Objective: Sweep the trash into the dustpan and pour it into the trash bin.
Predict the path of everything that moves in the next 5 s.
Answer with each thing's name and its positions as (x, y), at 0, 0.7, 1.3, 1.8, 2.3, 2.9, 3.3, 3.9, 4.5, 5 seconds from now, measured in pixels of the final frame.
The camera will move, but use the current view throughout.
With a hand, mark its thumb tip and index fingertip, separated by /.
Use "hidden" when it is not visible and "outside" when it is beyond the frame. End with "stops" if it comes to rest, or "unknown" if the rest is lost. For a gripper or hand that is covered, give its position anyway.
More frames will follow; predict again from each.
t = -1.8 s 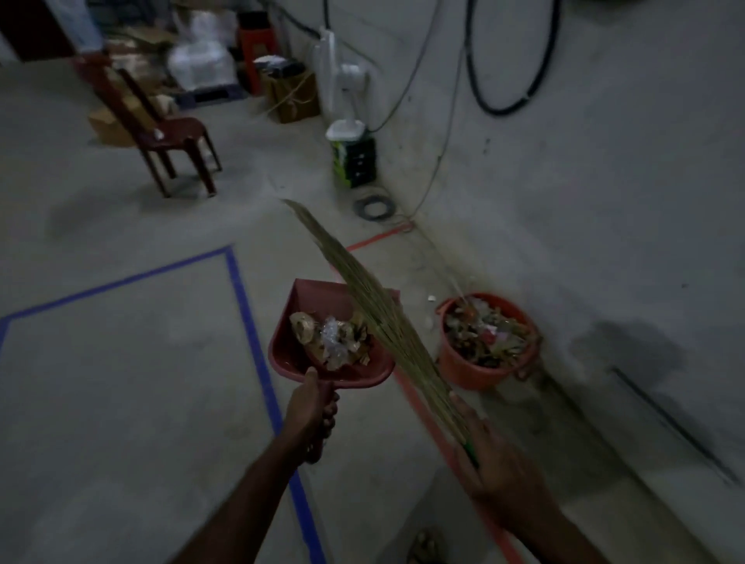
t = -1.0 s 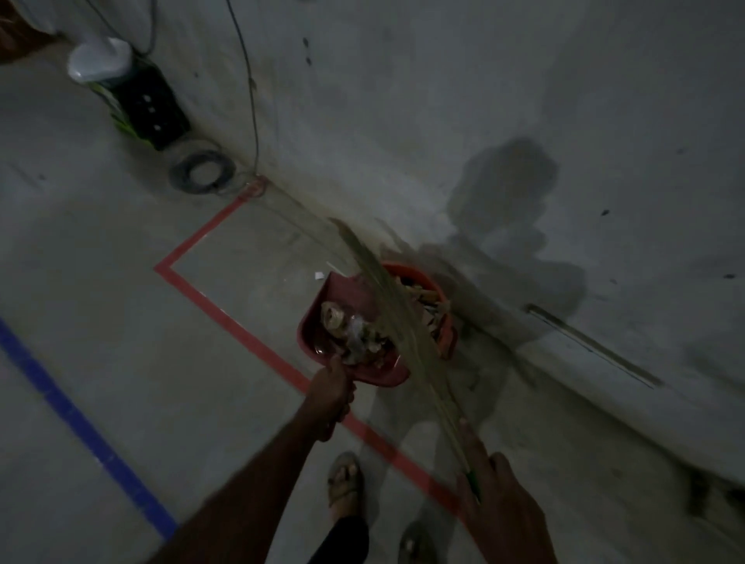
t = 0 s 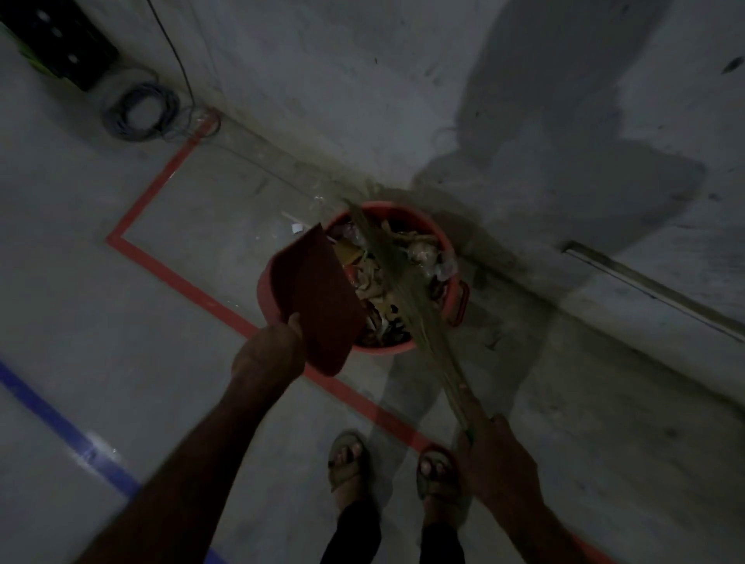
red plastic dustpan: (312, 300) (237, 354) (230, 339) (267, 353) (268, 401) (145, 389) (139, 332) (188, 319) (200, 328) (241, 330)
grass broom with green handle: (428, 331) (336, 337) (374, 321) (385, 332) (369, 415) (247, 399) (235, 329) (281, 306) (300, 359) (272, 380)
small white paper scrap: (297, 228) (297, 228) (297, 228) (297, 228) (297, 228) (297, 228) (297, 228) (297, 228) (297, 228) (277, 303)
clear plastic scrap: hidden hidden hidden hidden hidden (276, 258) (276, 258) (276, 258) (276, 258) (276, 329)
left hand: (287, 332)/(284, 345) (210, 379)/(225, 423) (193, 360)/(196, 403) (230, 368)/(234, 411) (228, 420)/(241, 468) (112, 413)/(123, 453) (108, 347)/(113, 383) (163, 324)/(160, 350) (179, 325)/(168, 348) (221, 321)/(210, 341)
right hand: (461, 423)/(471, 376) (386, 419)/(384, 370) (387, 403)/(404, 370) (402, 415)/(419, 376) outside/(403, 506) (246, 531)/(274, 468) (228, 405)/(244, 358) (288, 353)/(289, 332) (276, 427)/(290, 407) (261, 465)/(275, 429)

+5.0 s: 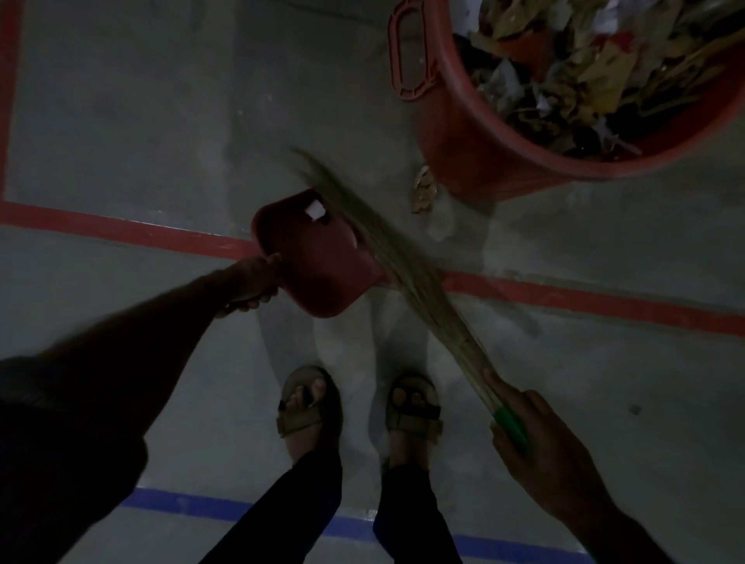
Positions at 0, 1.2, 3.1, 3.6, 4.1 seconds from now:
red plastic dustpan: (318, 255) (324, 286) hidden outside outside
grass broom with green handle: (428, 302) (488, 279) hidden hidden outside
small white paper scrap: (315, 210) (312, 244) hidden hidden hidden
clear plastic scrap: (355, 236) (386, 264) hidden hidden hidden
brown cardboard scrap: (423, 190) (397, 232) hidden hidden hidden
left hand: (279, 253)/(277, 291) (280, 296)/(280, 337) unknown
right hand: (495, 429)/(494, 370) (544, 376)/(539, 329) unknown

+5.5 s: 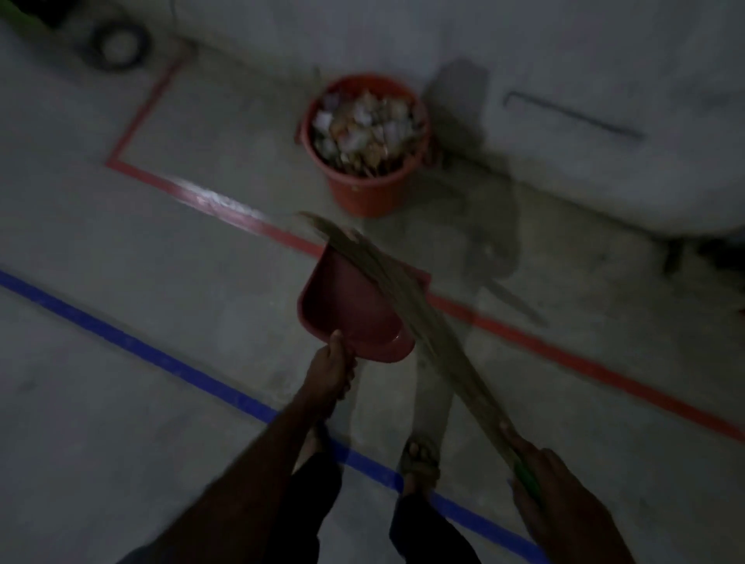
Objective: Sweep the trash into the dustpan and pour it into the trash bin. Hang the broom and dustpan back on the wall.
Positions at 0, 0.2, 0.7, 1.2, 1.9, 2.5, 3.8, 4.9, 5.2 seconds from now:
red plastic dustpan: (359, 303) (318, 238) (337, 73) outside outside hidden hidden hidden hidden
grass broom with green handle: (448, 355) (428, 288) (455, 105) (519, 34) outside hidden hidden hidden hidden
left hand: (338, 329)/(354, 366) (297, 265)/(320, 307) (319, 90)/(333, 132) (364, 47)/(360, 66) outside unknown
right hand: (510, 486)/(507, 418) (487, 445)/(488, 359) (514, 220)/(501, 154) (539, 95)/(536, 46) outside unknown

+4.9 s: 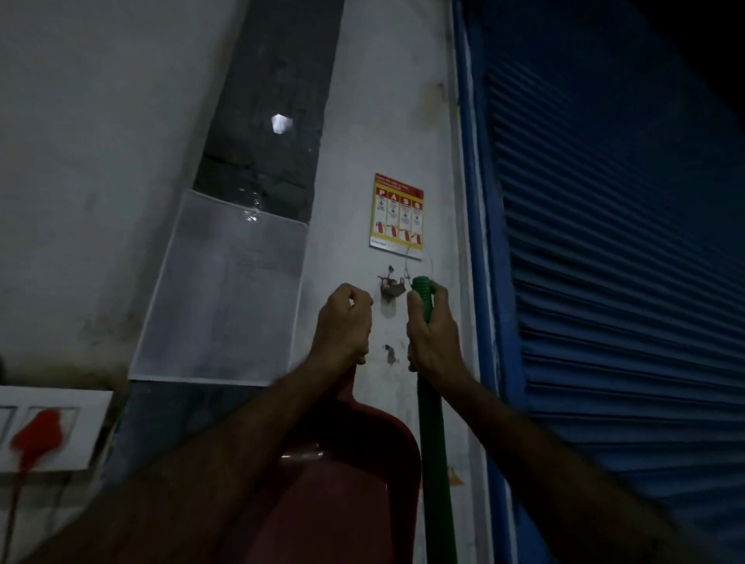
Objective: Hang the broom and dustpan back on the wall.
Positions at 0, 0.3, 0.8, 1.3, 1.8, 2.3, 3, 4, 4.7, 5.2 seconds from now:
red plastic dustpan: (326, 488) (354, 456) (353, 432) (354, 409) (340, 414) (350, 411) (457, 401) (429, 426) (392, 433) (379, 441)
grass broom with green handle: (433, 448) (446, 429) (441, 426) (426, 392) (420, 391) (439, 362) stops
left hand: (360, 292)/(370, 304) (414, 302)/(390, 302) (403, 291)/(407, 300) (399, 275)/(397, 286) (397, 287)/(387, 298) (400, 301)/(402, 305) (407, 279)/(397, 283) (398, 282)/(404, 279) (414, 266)/(404, 268) (404, 269)/(402, 264)
right hand: (412, 294)/(416, 286) (425, 303)/(417, 316) (419, 296)/(406, 309) (418, 279)/(414, 296) (405, 295)/(413, 298) (393, 321)/(392, 332) (395, 332)/(390, 332) (409, 343)/(401, 317) (399, 337)/(401, 293) (407, 309)/(398, 290)

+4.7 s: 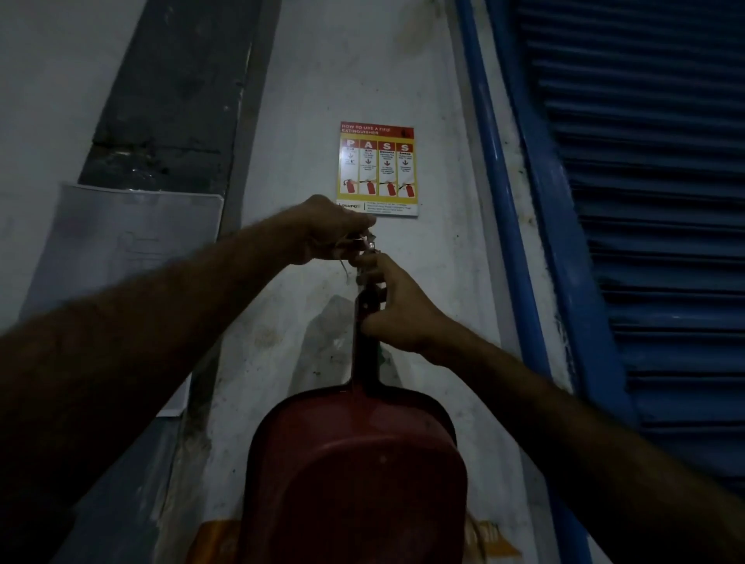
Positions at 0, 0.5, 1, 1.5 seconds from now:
red plastic dustpan: (355, 477) (341, 489) (388, 472) (391, 508)
left hand: (372, 217)/(363, 225) (359, 226)/(363, 220) (368, 220)/(364, 207) (348, 271)/(347, 245)
right hand: (349, 325)/(352, 260) (366, 281)/(356, 258) (396, 247)/(391, 233) (387, 280)/(388, 267)

